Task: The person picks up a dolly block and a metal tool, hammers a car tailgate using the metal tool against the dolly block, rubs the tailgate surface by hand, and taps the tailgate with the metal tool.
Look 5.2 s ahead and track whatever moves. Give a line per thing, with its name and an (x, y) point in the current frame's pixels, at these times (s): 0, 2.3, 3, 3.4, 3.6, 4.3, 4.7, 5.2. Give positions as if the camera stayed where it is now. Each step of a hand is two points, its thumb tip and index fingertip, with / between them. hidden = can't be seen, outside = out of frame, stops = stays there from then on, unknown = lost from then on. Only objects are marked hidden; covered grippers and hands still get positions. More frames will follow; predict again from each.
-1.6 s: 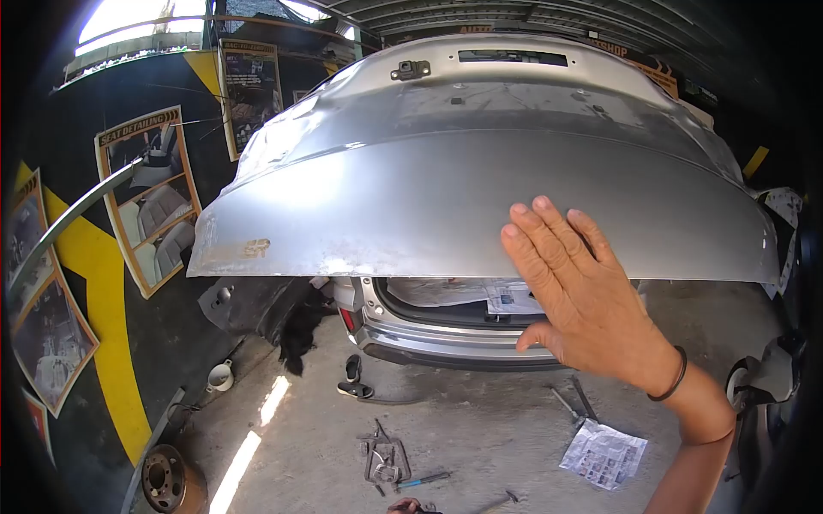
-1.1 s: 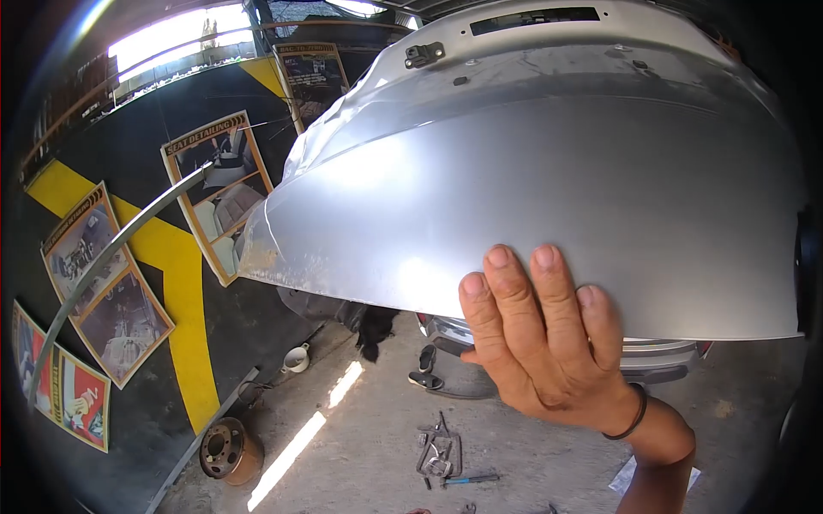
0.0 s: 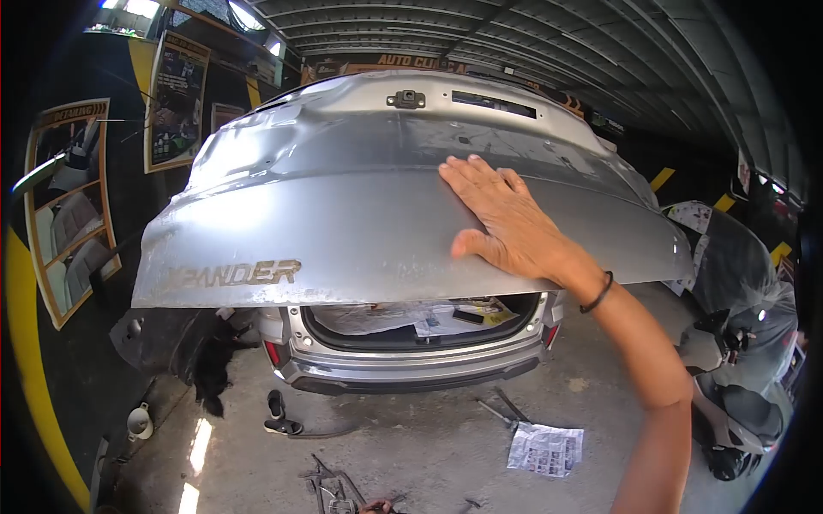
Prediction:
metal dolly block: hidden hidden hidden hidden hidden outside (426, 469) (414, 356)
flat rusty metal slapping tool: hidden hidden hidden hidden hidden (333, 505) (397, 445) (515, 387)
left hand: (386, 503)/(390, 512) outside outside outside outside (349, 502)/(350, 500) (413, 448)/(428, 433) (373, 356)/(391, 333)
right hand: (451, 264)/(450, 173) (337, 319)/(410, 211) (203, 278)/(237, 188) (326, 315)/(359, 200) (343, 349)/(374, 226) (368, 369)/(394, 257) (449, 474)/(444, 430) (541, 432)/(549, 411)

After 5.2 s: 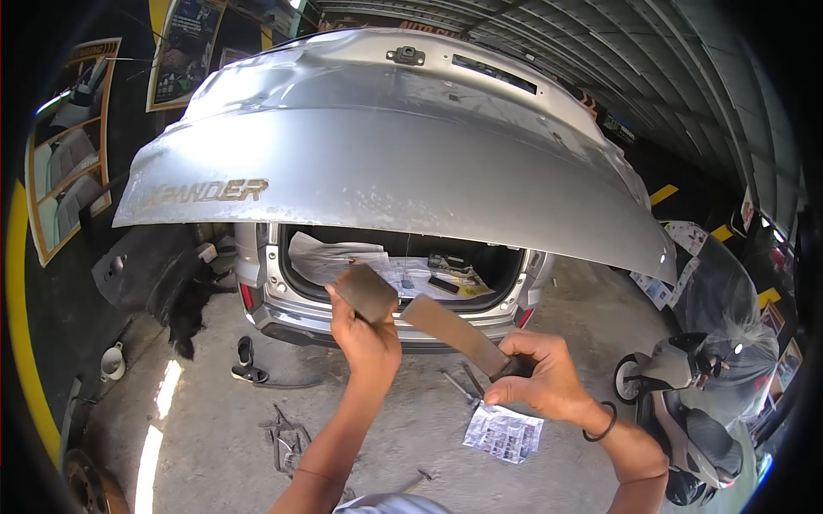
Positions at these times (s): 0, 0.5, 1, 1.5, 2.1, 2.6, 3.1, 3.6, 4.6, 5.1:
metal dolly block: (366, 293) (387, 240) (387, 244) (374, 243) (363, 243) (358, 245) (353, 243) (357, 243) (357, 242) (370, 244)
flat rusty metal slapping tool: (460, 338) (425, 139) (384, 160) (352, 157) (326, 163) (334, 97) (318, 142) (311, 170) (363, 102) (394, 105)
left hand: (325, 286)/(347, 268) (394, 242)/(367, 202) (373, 216)/(366, 194) (360, 212)/(357, 193) (342, 217)/(337, 204) (348, 230)/(338, 197) (343, 233)/(334, 202) (340, 219)/(334, 198) (344, 214)/(336, 194) (355, 227)/(348, 202)
right hand: (481, 392)/(494, 372) (440, 195)/(470, 177) (404, 194)/(422, 164) (374, 188)/(385, 166) (356, 170)/(373, 147) (349, 142)/(371, 136) (342, 168)/(360, 153) (341, 203)/(359, 174) (380, 147)/(400, 135) (406, 144)/(427, 132)

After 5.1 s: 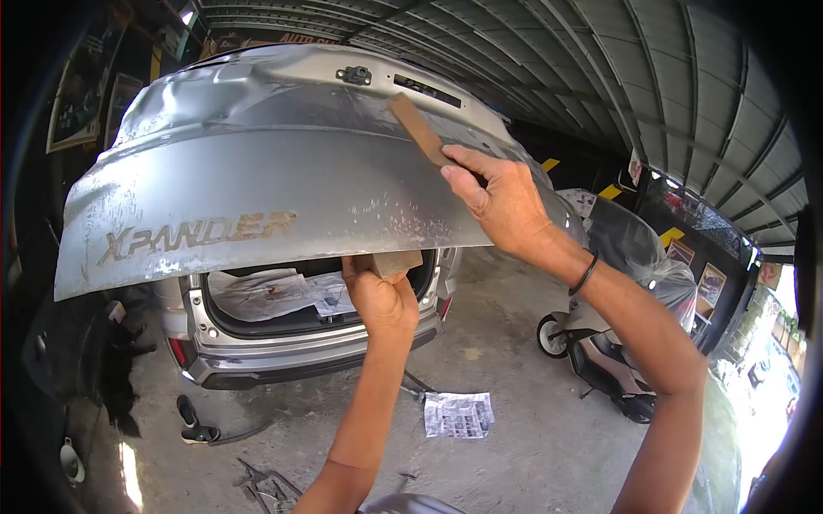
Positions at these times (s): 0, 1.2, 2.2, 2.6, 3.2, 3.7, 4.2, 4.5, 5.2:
metal dolly block: (393, 265) (410, 265) (432, 261) (442, 261) (441, 260) (425, 261) (409, 263) (392, 265) (343, 268)
flat rusty metal slapping tool: (428, 139) (400, 179) (471, 172) (448, 198) (456, 220) (435, 196) (438, 163) (381, 195) (347, 150)
left hand: (375, 251)/(360, 228) (400, 249)/(375, 220) (429, 256)/(399, 225) (440, 247)/(410, 223) (436, 248)/(408, 223) (417, 250)/(387, 222) (402, 255)/(369, 224) (371, 247)/(351, 222) (324, 258)/(306, 231)
right hand: (451, 176)/(451, 163) (438, 207)/(431, 183) (494, 198)/(489, 183) (481, 231)/(471, 209) (492, 256)/(485, 230) (470, 226)/(459, 201) (468, 204)/(462, 183) (425, 224)/(415, 202) (382, 192)/(378, 170)

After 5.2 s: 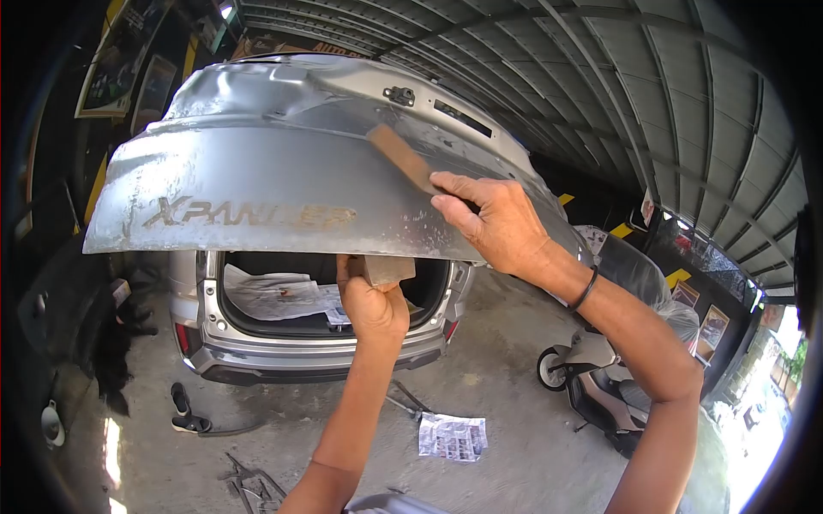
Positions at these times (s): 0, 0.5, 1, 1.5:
metal dolly block: (387, 269) (375, 270) (360, 305) (419, 473)
flat rusty metal slapping tool: (411, 163) (406, 209) (434, 298) (409, 446)
left hand: (371, 257)/(357, 230) (356, 249)/(353, 228) (346, 291)/(340, 271) (406, 455)/(410, 441)
right hand: (440, 203)/(434, 185) (446, 239)/(438, 220) (481, 332)/(466, 302) (433, 455)/(423, 439)

